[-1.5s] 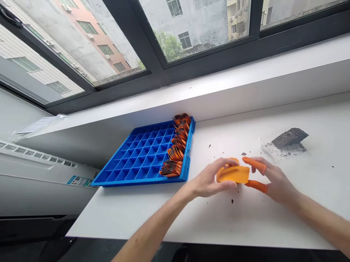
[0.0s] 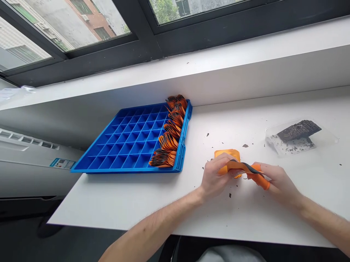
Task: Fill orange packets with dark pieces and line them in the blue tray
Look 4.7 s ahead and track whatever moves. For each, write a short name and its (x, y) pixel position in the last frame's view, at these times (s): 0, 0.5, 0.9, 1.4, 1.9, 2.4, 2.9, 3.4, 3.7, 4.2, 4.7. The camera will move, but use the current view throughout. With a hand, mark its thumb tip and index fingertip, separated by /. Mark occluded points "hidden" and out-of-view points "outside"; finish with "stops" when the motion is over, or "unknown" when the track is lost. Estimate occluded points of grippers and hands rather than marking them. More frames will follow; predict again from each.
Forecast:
orange packet: (243, 168) (244, 173) (243, 165) (238, 171) (251, 177) (247, 184) (248, 188) (245, 189) (243, 183) (240, 183) (237, 185)
flat dark piece: hidden hidden hidden hidden hidden hidden hidden hidden hidden (294, 127) (287, 128)
left hand: (245, 170)/(241, 171) (245, 173)/(240, 173) (240, 166)/(239, 167) (243, 170)/(239, 174) (244, 179)/(246, 178) (247, 198)/(263, 175) (255, 201)/(273, 178) (252, 204)/(264, 178) (245, 197)/(258, 173) (243, 200)/(255, 173) (241, 200)/(252, 172)
right hand: (250, 172)/(248, 181) (251, 174)/(251, 185) (268, 167)/(262, 157) (264, 179)/(258, 176) (258, 178)/(257, 183) (257, 201)/(253, 191) (254, 210)/(242, 185) (268, 225)/(250, 194) (336, 172)/(322, 153) (289, 133)/(305, 140) (278, 128)/(296, 127)

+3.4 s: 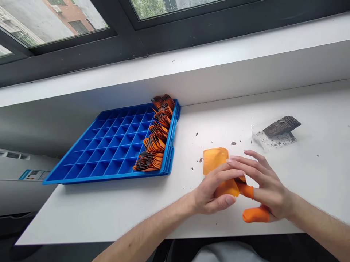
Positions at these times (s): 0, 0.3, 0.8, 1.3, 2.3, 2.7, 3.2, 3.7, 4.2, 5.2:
orange packet: (229, 187) (226, 182) (224, 182) (221, 183) (223, 175) (222, 177) (225, 179) (225, 180) (222, 176) (225, 180)
flat dark piece: hidden hidden (278, 123) (272, 124) (231, 174) (228, 177) (230, 180) (227, 183) (227, 176) hidden
left hand: (236, 202)/(247, 175) (229, 195)/(241, 171) (227, 199)/(238, 171) (226, 198)/(235, 170) (218, 181)/(232, 155) (215, 182)/(233, 153) (216, 184)/(235, 154) (215, 184)/(235, 155) (213, 181)/(230, 151) (226, 166)/(228, 172)
right hand: (250, 221)/(236, 192) (309, 164)/(296, 148) (273, 129)/(289, 135) (264, 125)/(280, 123) (249, 160)/(252, 156) (248, 166)/(248, 164) (250, 166)/(248, 167) (242, 169)/(241, 172) (242, 175)/(227, 172) (231, 166)/(237, 173)

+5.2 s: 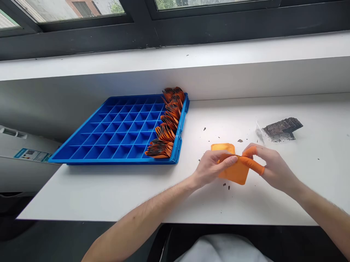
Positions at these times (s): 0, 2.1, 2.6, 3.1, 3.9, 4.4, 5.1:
orange packet: (235, 170) (168, 99) (169, 99) hidden hidden hidden hidden
orange packet: (223, 150) (223, 150) (223, 150) (223, 150) (224, 159) (221, 159) (221, 160)
left hand: (238, 158)/(236, 165) (165, 100)/(170, 103) (165, 99)/(169, 87) (144, 84)/(135, 63) (222, 174)/(231, 149) (221, 170)/(229, 148) (220, 173)/(229, 152)

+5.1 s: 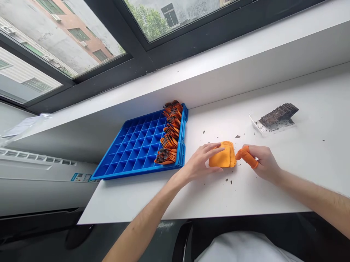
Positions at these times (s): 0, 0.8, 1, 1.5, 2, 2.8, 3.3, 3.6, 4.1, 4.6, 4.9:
orange packet: (220, 156) (218, 152) (223, 149) (227, 147) (220, 148) (222, 150) (222, 149) (223, 151) (221, 156) (222, 159) (225, 150)
flat dark piece: hidden hidden hidden hidden hidden (275, 114) (279, 113) (262, 110) (226, 154) (230, 144) (231, 140)
left hand: (221, 169)/(226, 149) (220, 164)/(222, 140) (223, 158)/(226, 137) (226, 148)/(227, 148) (222, 150)/(224, 151) (223, 151)/(227, 152) (222, 151)/(223, 152) (222, 152)/(224, 154) (227, 156)/(224, 157) (230, 159)/(231, 160) (223, 150)/(227, 149)
right hand: (241, 153)/(241, 162) (238, 152)/(232, 149) (233, 156)/(229, 148) (232, 152)/(236, 157) (239, 146)/(233, 142) (270, 119)/(286, 124) (279, 110)/(294, 118) (267, 107)/(278, 108) (231, 148)/(250, 151) (224, 153)/(245, 159) (230, 148)/(209, 138)

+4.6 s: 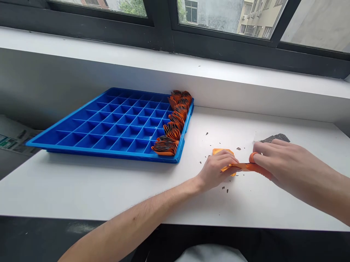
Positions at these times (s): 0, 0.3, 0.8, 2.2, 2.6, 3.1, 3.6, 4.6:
orange packet: (238, 167) (239, 158) (241, 160) (237, 160) (234, 159) (240, 162) (232, 157) (228, 162)
flat dark piece: (249, 155) (247, 151) (248, 154) (242, 156) (243, 159) hidden hidden hidden
left hand: (242, 168)/(240, 170) (237, 158)/(238, 159) (240, 162)/(239, 164) (237, 160)/(238, 163) (233, 161)/(241, 157) (232, 164)/(245, 158) (232, 159)/(241, 157) (236, 164)/(238, 161)
right hand: (253, 161)/(263, 171) (260, 159)/(249, 144) (258, 153)/(255, 154) (253, 154)/(253, 158) (254, 157)/(250, 158) (260, 164)/(269, 181) (250, 169)/(243, 155) (246, 177)/(229, 157)

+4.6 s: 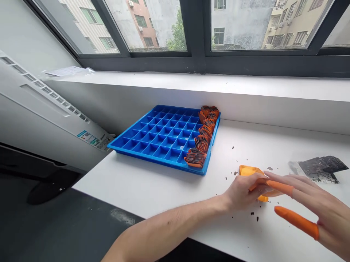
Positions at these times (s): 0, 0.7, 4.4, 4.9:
orange packet: (260, 185) (264, 195) (203, 116) hidden
left hand: (269, 188)/(271, 185) (269, 185)/(268, 192) (197, 119)/(198, 103) (235, 184)/(249, 160)
right hand: (286, 209)/(263, 180) (272, 179)/(270, 184) unknown

